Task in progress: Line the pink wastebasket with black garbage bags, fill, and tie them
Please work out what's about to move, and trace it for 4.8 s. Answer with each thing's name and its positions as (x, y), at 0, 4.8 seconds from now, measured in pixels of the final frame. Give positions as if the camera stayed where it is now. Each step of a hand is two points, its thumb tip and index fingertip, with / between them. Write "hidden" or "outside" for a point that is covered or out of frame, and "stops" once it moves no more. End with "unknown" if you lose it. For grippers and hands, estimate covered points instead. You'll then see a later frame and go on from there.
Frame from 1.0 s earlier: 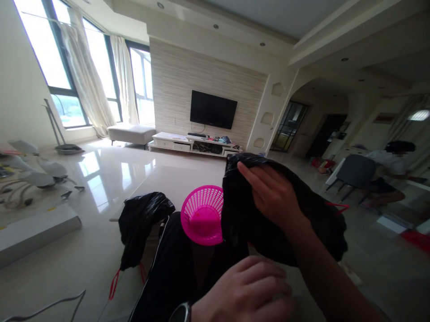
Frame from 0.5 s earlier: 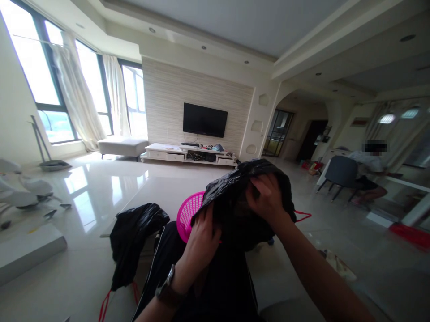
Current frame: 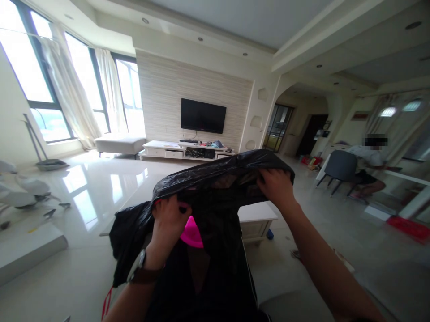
black garbage bag with red drawstring: (222, 186) (199, 222)
left hand: (187, 205)/(177, 190) (192, 199)/(192, 199)
right hand: (260, 178)/(256, 169) (203, 217)/(199, 213)

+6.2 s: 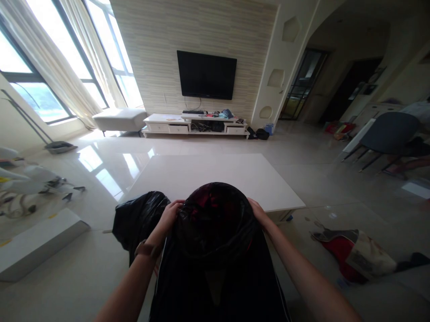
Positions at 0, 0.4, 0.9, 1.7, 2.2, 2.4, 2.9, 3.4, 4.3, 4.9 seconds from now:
black garbage bag with red drawstring: (216, 224) (217, 230) (218, 202) (220, 192) (221, 195) (222, 194) (222, 196) stops
pink plastic wastebasket: (216, 219) (217, 223) (218, 200) (221, 192) stops
left hand: (183, 211)/(186, 209) (194, 256)/(185, 242) (211, 233)/(198, 213) (205, 216)/(197, 202) (209, 222)/(203, 218) (204, 225)/(200, 217) (206, 226)/(203, 225) (208, 226)/(205, 227) (209, 227)/(207, 232) (204, 226)/(206, 228)
right hand: (248, 202)/(243, 206) (249, 247)/(249, 251) (241, 238)/(238, 221) (239, 232)/(230, 219) (242, 220)/(240, 218) (244, 218)/(244, 214) (242, 225)/(240, 220) (241, 225)/(238, 220) (240, 225)/(241, 222) (231, 219)/(226, 207)

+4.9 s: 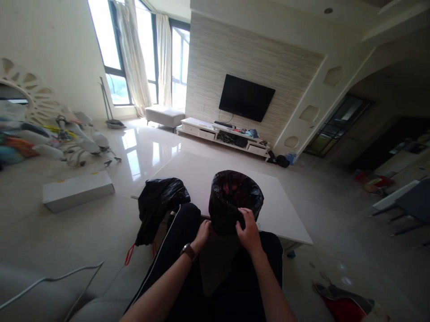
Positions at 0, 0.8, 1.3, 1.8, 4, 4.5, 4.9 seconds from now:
black garbage bag with red drawstring: (235, 201) (245, 196) (244, 205) (241, 211) (248, 217) (261, 213) (258, 212)
pink plastic wastebasket: (235, 199) (241, 200) (242, 207) (239, 213) (246, 217) (257, 217) (255, 217)
right hand: (239, 220)/(237, 208) (247, 214)/(249, 204) (243, 231)/(242, 231) (249, 234)/(247, 237) (272, 260)/(260, 261) (272, 247)/(270, 249) (273, 241)/(275, 246)

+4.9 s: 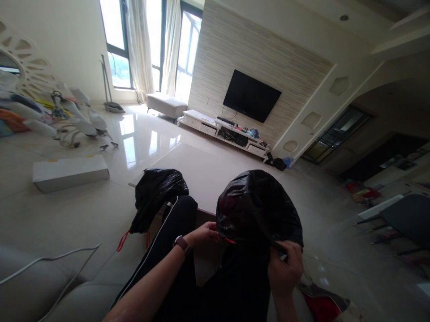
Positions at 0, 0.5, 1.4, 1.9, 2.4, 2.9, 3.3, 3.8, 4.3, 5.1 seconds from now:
black garbage bag with red drawstring: (259, 211) (252, 214) (240, 209) (235, 208) (231, 206) (232, 210) (234, 211) (239, 212) (260, 243) (252, 254)
pink plastic wastebasket: (254, 216) (249, 218) (239, 213) (236, 210) (233, 208) (233, 210) (236, 212) (238, 213) (257, 240) (251, 253)
left hand: (222, 236)/(224, 231) (210, 216)/(203, 203) (215, 229)/(212, 213) unknown
right hand: (272, 240)/(274, 245) (265, 239)/(265, 241) (248, 238)/(244, 240) unknown

